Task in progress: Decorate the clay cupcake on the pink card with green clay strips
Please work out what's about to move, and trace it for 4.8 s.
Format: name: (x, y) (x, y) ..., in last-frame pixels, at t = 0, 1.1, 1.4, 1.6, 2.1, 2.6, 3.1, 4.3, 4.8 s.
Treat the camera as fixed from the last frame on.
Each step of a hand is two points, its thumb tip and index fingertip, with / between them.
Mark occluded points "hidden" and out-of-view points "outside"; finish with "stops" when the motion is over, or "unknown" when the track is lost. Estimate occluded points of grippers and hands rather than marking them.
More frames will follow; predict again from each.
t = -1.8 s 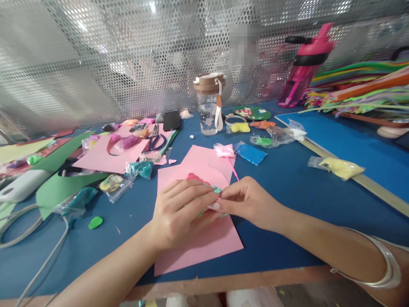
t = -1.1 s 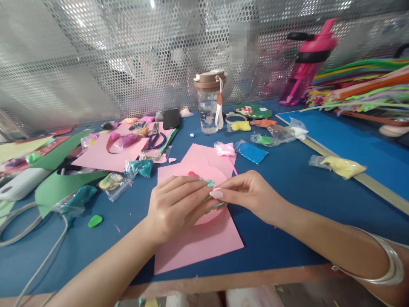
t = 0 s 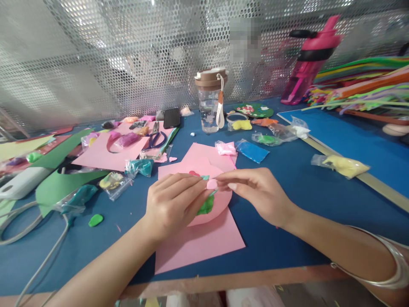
small piece of pink clay: (212, 184) (216, 193) (216, 193) (215, 193) (212, 188) (222, 194) (218, 196) (219, 204) (221, 206)
left hand: (208, 192)/(210, 188) (213, 197)/(211, 197) (211, 197)/(210, 198) (210, 196)/(211, 198) (209, 197)/(209, 194) (211, 198)/(214, 185) (213, 199)/(224, 189) (214, 203)/(226, 196) (217, 206)/(225, 202)
right hand: (226, 185)/(211, 184) (230, 199)/(220, 200) (230, 199)/(220, 200) (229, 200)/(219, 201) (221, 191)/(210, 194) (220, 191)/(220, 205) (216, 193)/(216, 205) (217, 215)/(208, 217) (217, 217)/(215, 227)

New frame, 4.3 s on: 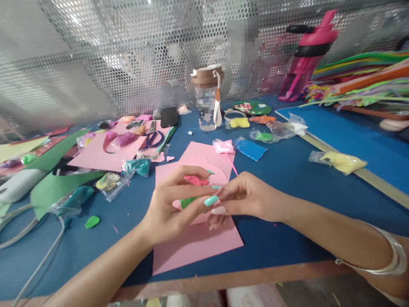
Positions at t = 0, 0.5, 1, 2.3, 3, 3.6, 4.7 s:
small piece of pink clay: (216, 203) (218, 206) (220, 208) (212, 193) (212, 194) hidden (216, 209)
left hand: (211, 203)/(223, 195) (214, 205)/(223, 201) (219, 214)/(231, 206) (212, 198)/(212, 190) (212, 202)/(212, 194) (215, 204)/(215, 196) (216, 210)/(227, 204)
right hand: (214, 215)/(205, 217) (214, 217)/(212, 226) (217, 221)/(217, 231) (209, 195)/(205, 200) (210, 191)/(209, 201) (211, 205)/(204, 202) (215, 214)/(212, 219)

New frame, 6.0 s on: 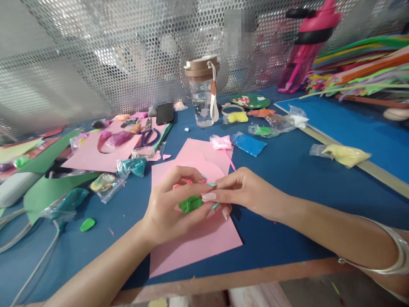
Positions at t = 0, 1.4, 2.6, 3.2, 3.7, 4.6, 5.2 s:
left hand: (210, 201)/(213, 190) (207, 205)/(214, 203) (208, 207)/(216, 198) (205, 205)/(211, 205) (204, 205)/(212, 209) (207, 205)/(215, 204) (212, 202)/(212, 192)
right hand: (203, 200)/(212, 211) (212, 189)/(216, 218) (208, 213)/(205, 217) (213, 206)/(203, 211) (212, 205)/(204, 211) (215, 191)/(214, 215) (204, 208)/(210, 218)

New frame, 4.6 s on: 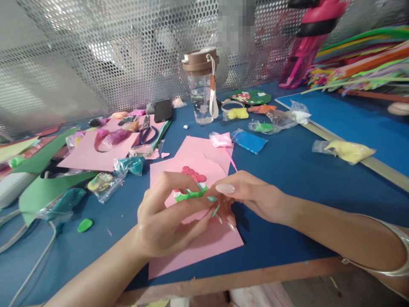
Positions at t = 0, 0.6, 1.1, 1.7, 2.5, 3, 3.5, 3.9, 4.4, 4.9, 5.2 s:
small piece of pink clay: hidden (206, 207) (199, 196) (208, 196) (205, 186) (209, 189) (208, 190) (208, 189) (209, 194) (209, 198) (214, 200)
left hand: (207, 205)/(215, 204) (212, 201)/(212, 192) (202, 192)/(203, 187) (207, 196)/(209, 190) (200, 191)/(208, 185) (203, 193)/(211, 187) (203, 193)/(209, 189) (205, 194)/(210, 188) (204, 196)/(212, 190) (204, 199)/(214, 195) (206, 200)/(214, 196)
right hand: (215, 191)/(214, 215) (204, 209)/(210, 218) (214, 178)/(217, 208) (206, 205)/(204, 206) (209, 182)/(200, 179) (203, 194)/(200, 181) (208, 191)/(204, 181) (209, 186)/(207, 186) (210, 197)/(201, 191) (210, 200)/(203, 194) (210, 201)/(206, 199)

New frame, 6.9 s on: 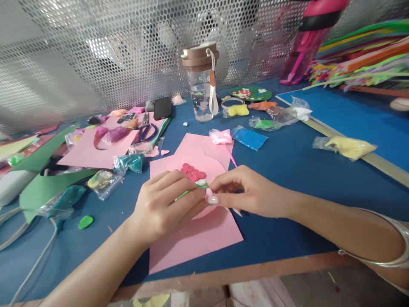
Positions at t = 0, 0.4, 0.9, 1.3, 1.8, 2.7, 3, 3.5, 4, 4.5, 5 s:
small piece of pink clay: (209, 195) (216, 229) (217, 232) (221, 228) (210, 184) (209, 184) (207, 182) (208, 193) (209, 197) stops
left hand: (204, 200)/(203, 197) (217, 214)/(226, 205) (217, 222)/(230, 215) (222, 216)/(225, 216) (211, 200)/(212, 178) (203, 190)/(205, 185) (199, 191)/(199, 188) (201, 195)/(201, 197) (203, 199)/(200, 201) (206, 201)/(201, 199) (208, 199)/(207, 191)
right hand: (205, 203)/(212, 209) (221, 233)/(215, 235) (221, 232)/(225, 233) (230, 228)/(233, 230) (208, 191)/(209, 202) (204, 196)/(209, 198) (205, 195)/(205, 193) (212, 196)/(227, 206) (210, 202)/(210, 208) (207, 211)/(209, 209) (207, 208)/(221, 211)

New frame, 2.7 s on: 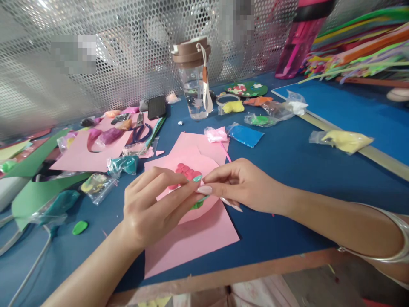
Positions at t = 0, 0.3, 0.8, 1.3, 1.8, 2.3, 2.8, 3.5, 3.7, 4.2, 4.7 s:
small piece of pink clay: (202, 185) (200, 183) (203, 194) (203, 198) (204, 201) (203, 198) hidden hidden hidden hidden (204, 206)
left hand: (197, 192)/(197, 187) (193, 193)/(192, 190) (195, 196)/(195, 199) (198, 201)/(194, 203) (200, 202)/(194, 200) (202, 200)/(201, 193) (204, 199)/(203, 192) (204, 200)/(205, 197) (205, 199)/(204, 197) (210, 208)/(208, 196) (206, 211)/(216, 203)
right hand: (196, 198)/(203, 199) (199, 196)/(199, 194) (206, 197)/(222, 206) (204, 203)/(205, 209) (201, 213)/(204, 210) (200, 210)/(215, 212) (197, 204)/(202, 208) (199, 213)/(202, 208) (201, 209)/(203, 211) (202, 206)/(203, 208) (208, 211)/(202, 215)

